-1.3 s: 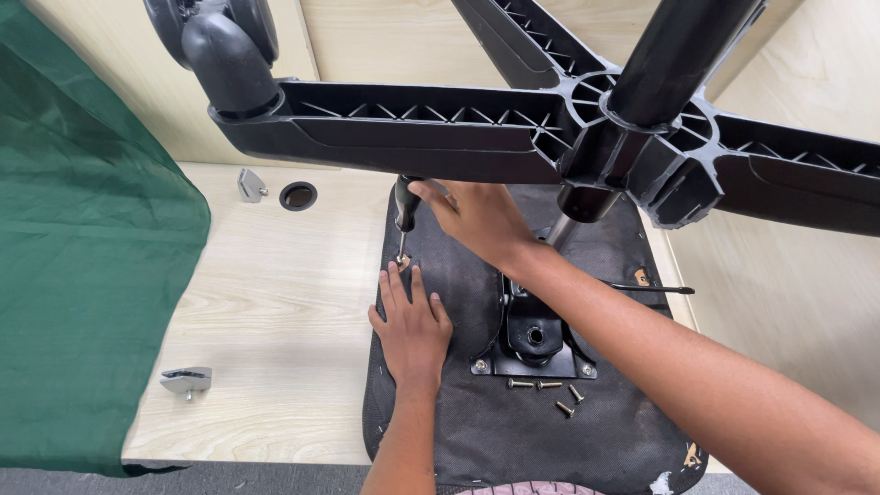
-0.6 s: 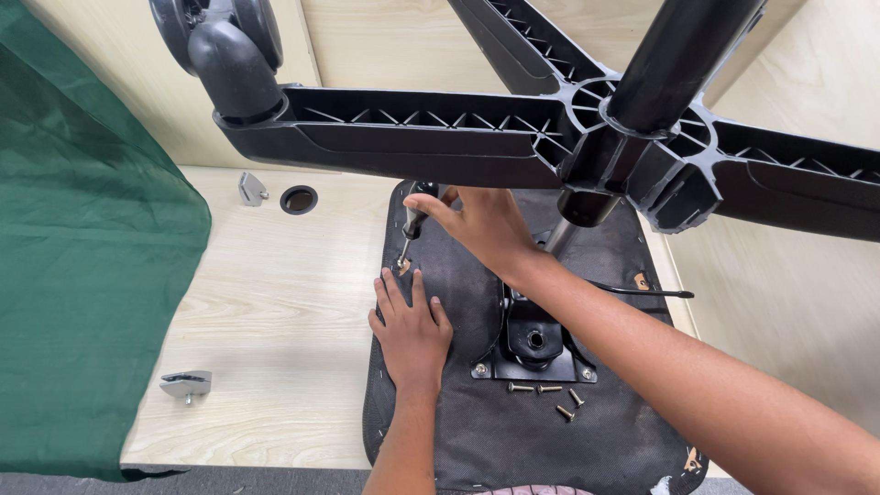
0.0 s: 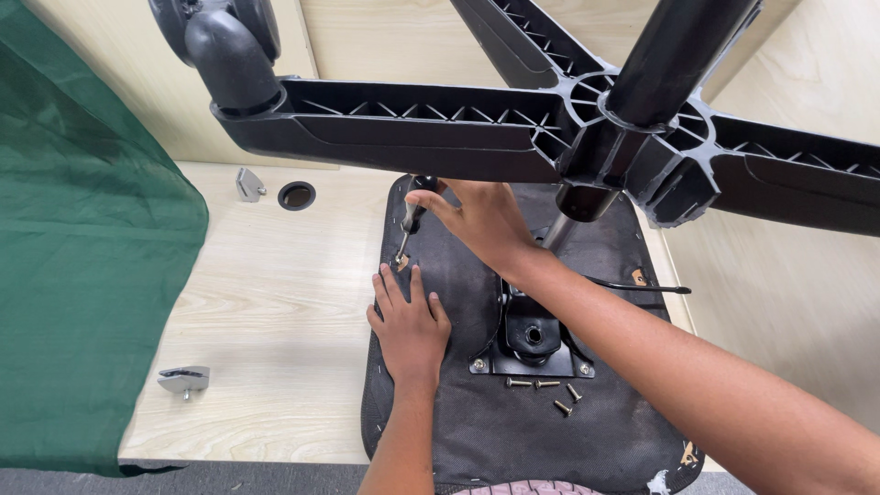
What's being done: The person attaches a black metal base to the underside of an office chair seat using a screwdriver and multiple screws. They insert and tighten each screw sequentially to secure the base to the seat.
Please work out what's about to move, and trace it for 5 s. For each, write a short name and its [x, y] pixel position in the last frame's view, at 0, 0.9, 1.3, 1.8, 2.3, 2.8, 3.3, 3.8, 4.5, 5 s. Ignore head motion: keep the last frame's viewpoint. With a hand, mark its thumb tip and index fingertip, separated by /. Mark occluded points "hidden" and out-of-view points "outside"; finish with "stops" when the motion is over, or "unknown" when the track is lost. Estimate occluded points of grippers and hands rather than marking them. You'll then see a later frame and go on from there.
right hand: [408, 198]/[424, 181] [412, 184]/[423, 178] [408, 191]/[426, 180] [419, 186]/[427, 194] [407, 193]/[423, 183] [407, 186]/[426, 184] [411, 191]/[427, 178] [408, 190]/[422, 179] [408, 199]/[410, 171] [404, 197]/[404, 172]

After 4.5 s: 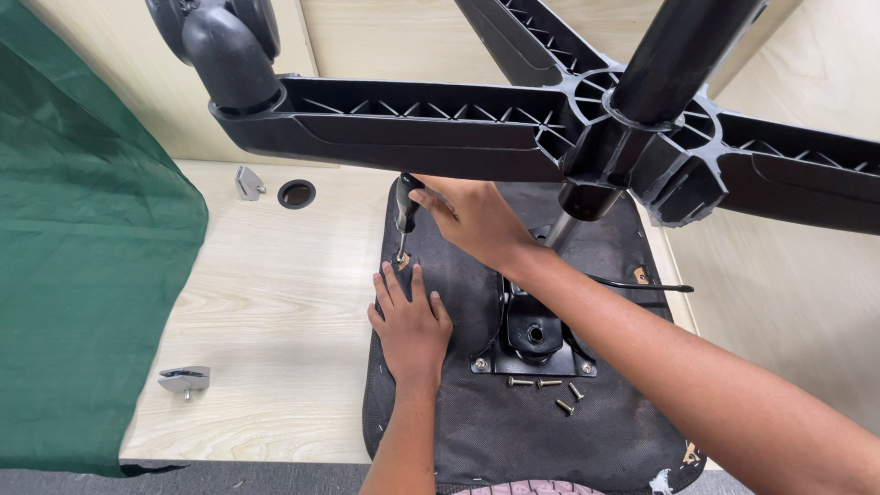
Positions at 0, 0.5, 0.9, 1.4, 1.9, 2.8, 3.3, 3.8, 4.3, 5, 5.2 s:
right hand: [410, 198]/[412, 171] [406, 197]/[406, 172] [407, 195]/[414, 172] [409, 199]/[415, 177] [410, 199]/[407, 176] [412, 196]/[422, 179] [414, 197]/[422, 173] [417, 203]/[413, 171] [426, 199]/[412, 172] [421, 185]/[428, 190] [417, 192]/[425, 180]

